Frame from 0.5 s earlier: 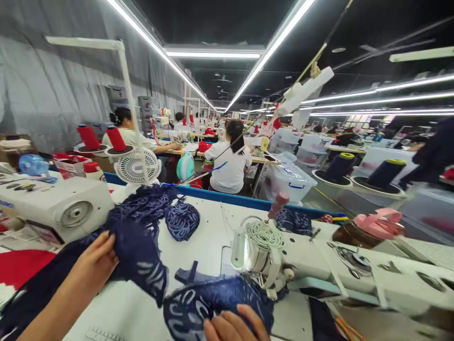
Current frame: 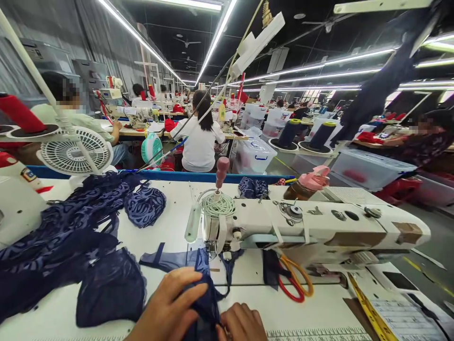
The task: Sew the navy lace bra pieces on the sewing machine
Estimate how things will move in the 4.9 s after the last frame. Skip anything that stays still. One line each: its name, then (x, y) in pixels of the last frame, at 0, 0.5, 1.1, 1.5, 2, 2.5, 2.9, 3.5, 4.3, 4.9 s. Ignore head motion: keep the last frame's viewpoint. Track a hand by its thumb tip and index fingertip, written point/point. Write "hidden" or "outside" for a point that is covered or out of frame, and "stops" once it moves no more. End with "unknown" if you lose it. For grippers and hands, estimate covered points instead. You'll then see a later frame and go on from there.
navy lace bra cup: (199, 303) (188, 297) (189, 299) (187, 295) (183, 296) (190, 293) (184, 279) (185, 275) (185, 278) (182, 270)
navy mesh bra band: (227, 263) (227, 263) (227, 263) (227, 263) (217, 260) (215, 267) (214, 260) (214, 257) (216, 257) (221, 256)
left hand: (190, 309)/(202, 292) (198, 256)/(197, 263) (199, 264)/(201, 268) (200, 262)/(200, 260) (200, 267)/(199, 258) (205, 279)/(208, 262) (200, 280)/(212, 261) (203, 276)/(211, 260) (205, 275)/(211, 262) (198, 296)/(203, 280)

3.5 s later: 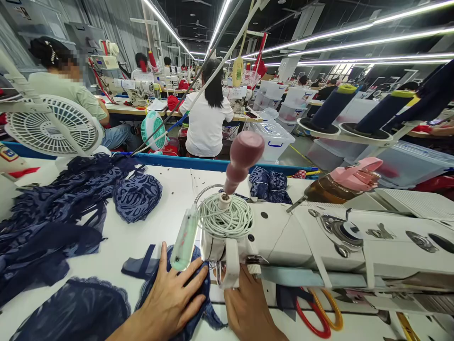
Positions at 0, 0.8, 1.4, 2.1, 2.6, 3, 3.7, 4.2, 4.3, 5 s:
navy lace bra cup: (176, 289) (175, 295) (171, 286) (174, 280) (173, 272) (167, 265) (171, 263) (169, 258) (168, 255) (176, 250)
navy mesh bra band: (213, 275) (216, 274) (222, 273) (222, 273) (222, 273) (215, 274) (213, 270) (214, 272) (214, 273) (210, 304)
left hand: (198, 291)/(209, 271) (201, 291)/(209, 274) (189, 322)/(197, 301) (196, 295)/(204, 299) (198, 294)/(210, 288) (194, 276)/(209, 274) (193, 280)/(210, 279) (200, 271)/(208, 269) (200, 270)/(207, 267) (195, 274)/(203, 283)
right hand: (231, 288)/(215, 272) (236, 275)/(223, 260) (218, 327)/(216, 297) (207, 332)/(210, 320) (211, 323)/(213, 314) (207, 318)/(210, 299) (205, 325)/(208, 302) (213, 311)/(217, 280) (219, 315)/(227, 286) (214, 310)/(204, 292)

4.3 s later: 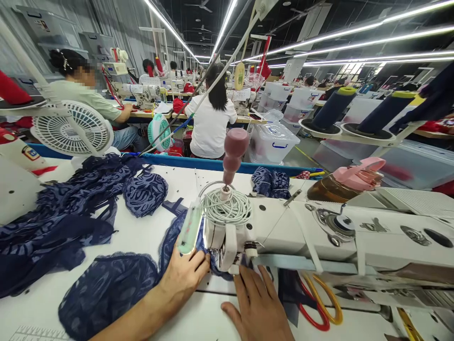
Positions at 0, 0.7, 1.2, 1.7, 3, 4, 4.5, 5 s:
navy lace bra cup: (174, 246) (181, 242) (184, 244) (183, 240) (185, 244) (186, 240) stops
navy lace bra cup: (108, 292) (108, 292) (108, 292) (108, 292) (108, 292) (152, 261) (155, 267) (157, 273)
navy mesh bra band: (216, 263) (212, 291) (213, 283) (212, 283) (211, 279) (206, 281) (205, 281) (208, 270)
left hand: (203, 260)/(210, 259) (199, 264)/(207, 273) (205, 279)/(212, 272) (191, 264)/(204, 254) (204, 278)/(212, 271) (199, 265)/(208, 267) unknown
right hand: (221, 303)/(229, 277) (216, 298)/(207, 281) (220, 290)/(211, 291) (216, 293)/(209, 290) (207, 305)/(210, 290) (208, 305)/(208, 275) (208, 312)/(208, 284) (210, 304)/(208, 275)

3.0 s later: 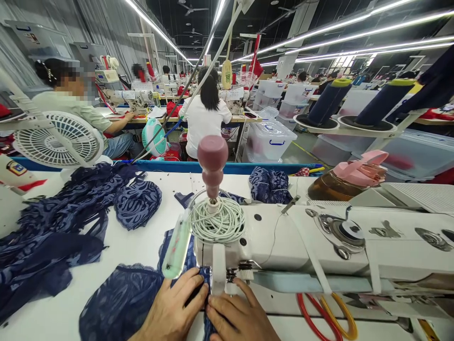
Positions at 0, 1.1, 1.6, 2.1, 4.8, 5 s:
navy lace bra cup: (179, 258) (180, 254) (182, 251) (182, 253) (178, 235) (179, 233)
navy lace bra cup: (119, 301) (131, 291) (135, 298) (139, 304) hidden (140, 270)
navy mesh bra band: (207, 298) (201, 302) (201, 301) (204, 288) (172, 303) (155, 327)
left hand: (200, 298)/(210, 287) (194, 283)/(204, 284) unknown
right hand: (204, 328)/(208, 310) (206, 328)/(205, 293) (206, 336)/(206, 302) (208, 326)/(205, 292) (218, 294)/(211, 286) (223, 277)/(207, 271)

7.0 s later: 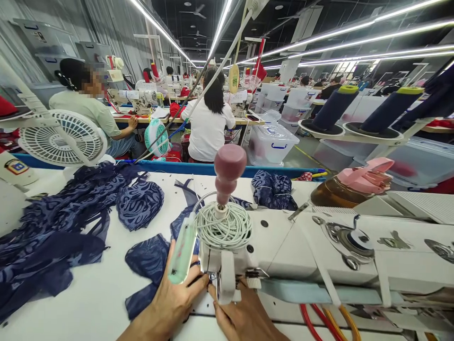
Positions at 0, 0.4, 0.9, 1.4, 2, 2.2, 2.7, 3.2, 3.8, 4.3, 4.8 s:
navy lace bra cup: (183, 232) (184, 229) (182, 229) (181, 231) (181, 231) (180, 231) (179, 231) (180, 229) (181, 229) (165, 275) (138, 305)
navy lace bra cup: hidden hidden (145, 259) (145, 259) (146, 260) (146, 260) (146, 260) (146, 260) (146, 260) (103, 295) outside
navy mesh bra band: (152, 296) (155, 304) (156, 327) (155, 338) (156, 338) (156, 339) (155, 340) (156, 338) (156, 332) outside outside
right hand: (221, 302)/(208, 284) (219, 300)/(209, 288) (222, 289)/(209, 283) (222, 295)/(209, 281) (224, 296)/(207, 282) (225, 295)/(208, 280) (228, 292)/(224, 307) (227, 292)/(219, 299) (227, 292)/(218, 299) (198, 319)/(188, 297) unknown

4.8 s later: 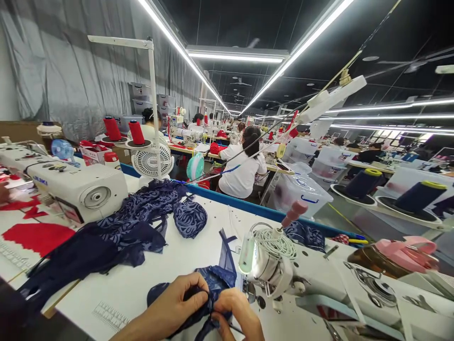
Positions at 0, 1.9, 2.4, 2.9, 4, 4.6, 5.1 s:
navy lace bra cup: (213, 284) (178, 277) (227, 325) (220, 307) (215, 310) (214, 314) (215, 315)
navy mesh bra band: (202, 327) hidden (196, 301) (187, 299) (179, 298) stops
left hand: (209, 294)/(206, 300) (194, 246)/(195, 251) (239, 290)/(240, 298) (246, 327)/(248, 319) outside/(241, 310) (237, 337)/(243, 311) (235, 340)/(245, 309)

